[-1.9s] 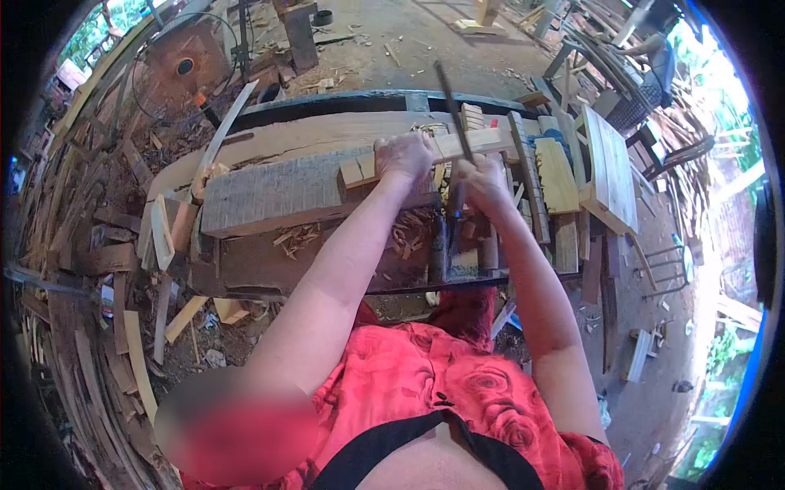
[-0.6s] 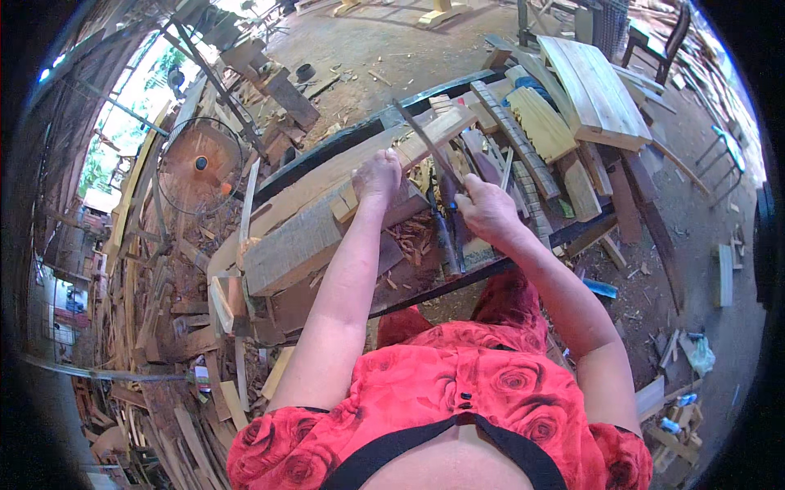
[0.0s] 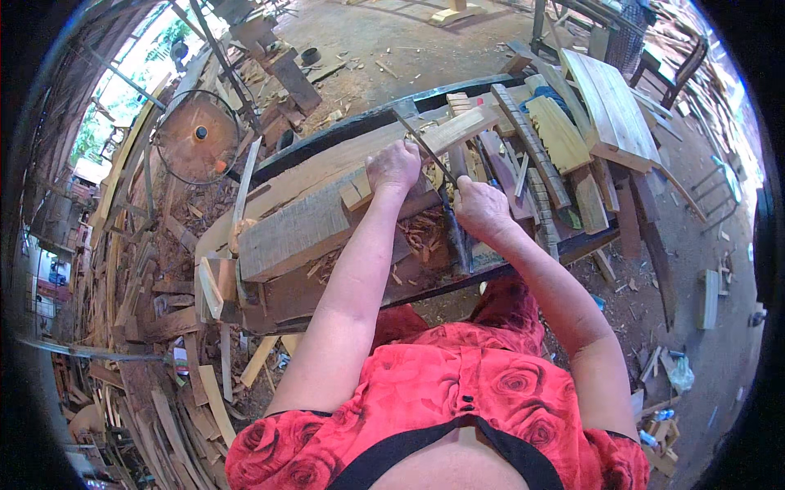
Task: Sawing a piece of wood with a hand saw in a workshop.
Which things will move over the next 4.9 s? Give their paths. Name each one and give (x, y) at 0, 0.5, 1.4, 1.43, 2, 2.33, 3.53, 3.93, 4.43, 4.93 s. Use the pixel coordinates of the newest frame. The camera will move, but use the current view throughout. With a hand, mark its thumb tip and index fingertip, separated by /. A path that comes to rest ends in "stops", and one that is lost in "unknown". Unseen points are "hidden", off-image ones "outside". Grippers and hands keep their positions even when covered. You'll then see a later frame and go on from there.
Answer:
narrow dark hand saw: (436, 153) (431, 154) (421, 137) (425, 140) (443, 163) (422, 137) (427, 135) (433, 150) (424, 133) (421, 126)

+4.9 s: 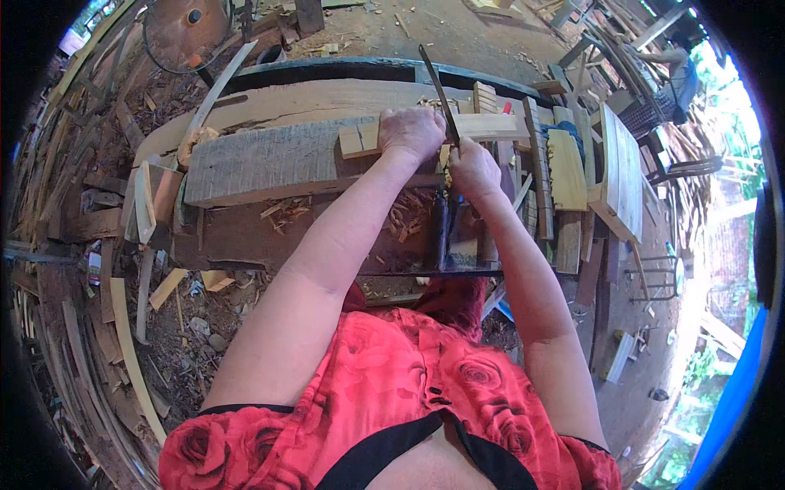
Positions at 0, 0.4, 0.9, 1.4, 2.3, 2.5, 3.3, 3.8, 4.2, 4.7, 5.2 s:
narrow dark hand saw: (444, 102) (444, 102) (443, 109) (541, 169) (532, 166) (535, 166) (517, 183) (533, 161) (537, 166) (552, 173) (544, 165)
pale notched wooden bar: (430, 130) (432, 131) (430, 130) (425, 124) (433, 124) (434, 125) (409, 155) stops
left hand: (433, 116)/(424, 125) (434, 116)/(423, 124) (432, 115)/(421, 124) (432, 115)/(409, 118) (430, 140)/(416, 119) (428, 144)/(415, 119) (485, 236)/(490, 204) (555, 389)/(576, 366) (564, 383)/(582, 360) (582, 392)/(600, 367) (608, 412)/(629, 383)
right hand: (455, 154)/(461, 156) (455, 153)/(461, 157) (453, 151)/(455, 158) (518, 201)/(511, 207) (507, 207)/(503, 212) (508, 209)/(503, 214) (514, 219)/(512, 212) (516, 203)/(516, 207) stops

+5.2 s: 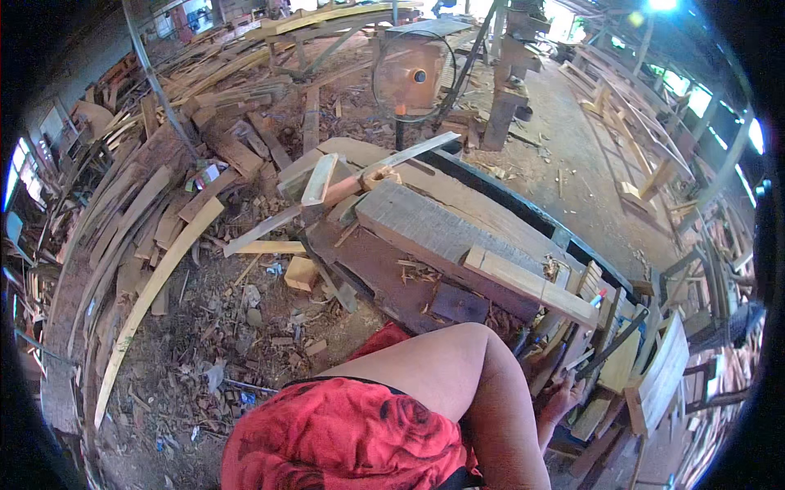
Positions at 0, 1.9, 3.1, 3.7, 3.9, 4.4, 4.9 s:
narrow dark hand saw: (610, 348) (598, 335) (607, 313) (566, 294) (558, 291) stops
left hand: outside (238, 405)/(245, 392) (539, 255)/(535, 249) (537, 286)/(534, 273) (538, 280)/(531, 265) (537, 294)/(538, 269) (537, 265)/(533, 251)
right hand: (573, 372)/(571, 372) (562, 365)/(560, 368) (573, 352)/(568, 359) (545, 335)/(544, 345) (540, 331)/(539, 340) (541, 326)/(541, 335) (541, 327)/(541, 334)

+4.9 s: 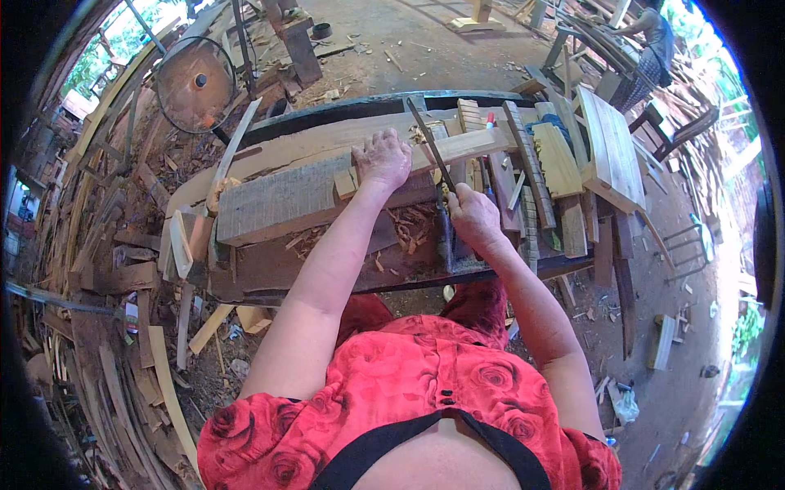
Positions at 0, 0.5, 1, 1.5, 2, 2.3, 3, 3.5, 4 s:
narrow dark hand saw: (433, 149) (431, 150) (429, 155) (446, 185) (440, 173) (442, 178) (438, 163) (431, 148) (426, 139)
left hand: (403, 145)/(390, 136) (414, 149)/(407, 139) stops
right hand: (450, 194)/(458, 198) (449, 196)/(457, 199) (443, 196)/(451, 204) (466, 243)/(474, 245) (459, 225)/(464, 229) (461, 231)/(468, 238) (457, 208)/(463, 213) (450, 193)/(457, 198) (447, 185)/(452, 191)

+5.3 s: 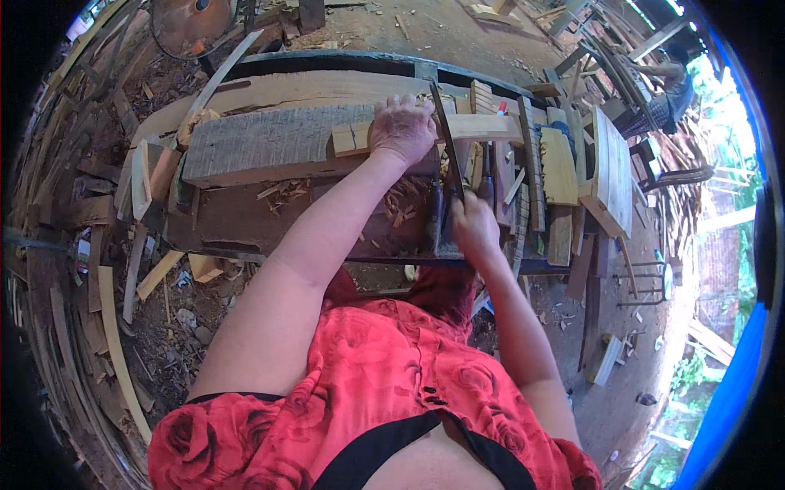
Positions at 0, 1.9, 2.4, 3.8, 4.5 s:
narrow dark hand saw: (450, 148) (448, 150) (451, 148) (442, 108) (448, 150)
pale notched wooden bar: (426, 130) (419, 125) (395, 132) (427, 126) (422, 129)
right hand: (455, 194)/(457, 199) (452, 196)/(455, 199) (448, 168)/(449, 172) (448, 159)/(450, 166) (455, 192)/(456, 197)

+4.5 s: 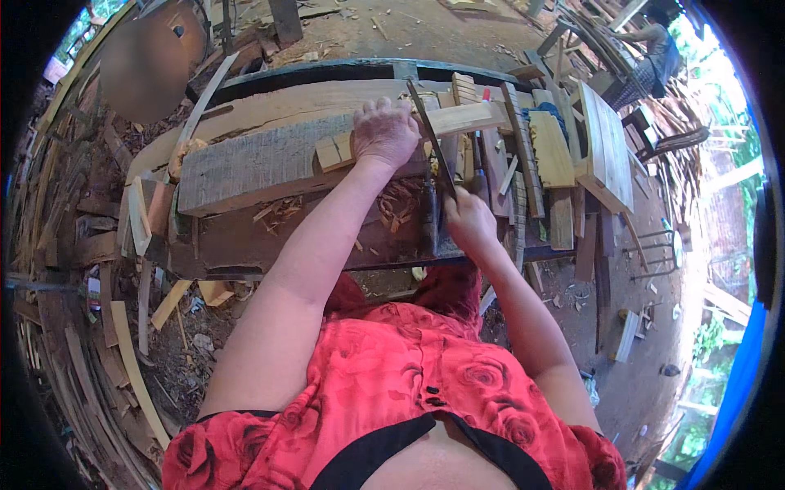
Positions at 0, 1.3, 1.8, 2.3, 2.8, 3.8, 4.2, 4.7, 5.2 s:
narrow dark hand saw: (435, 147) (425, 120) (425, 123) (433, 140) (435, 147) (432, 142) (428, 140) (433, 129) (415, 104)
right hand: (448, 190)/(451, 194) (441, 167)/(447, 171) (442, 172)/(446, 174) (447, 182)/(449, 187) (448, 192)/(449, 195) (445, 184)/(447, 189) (443, 183)/(443, 186) (447, 174)/(445, 178) (429, 149)/(429, 153)

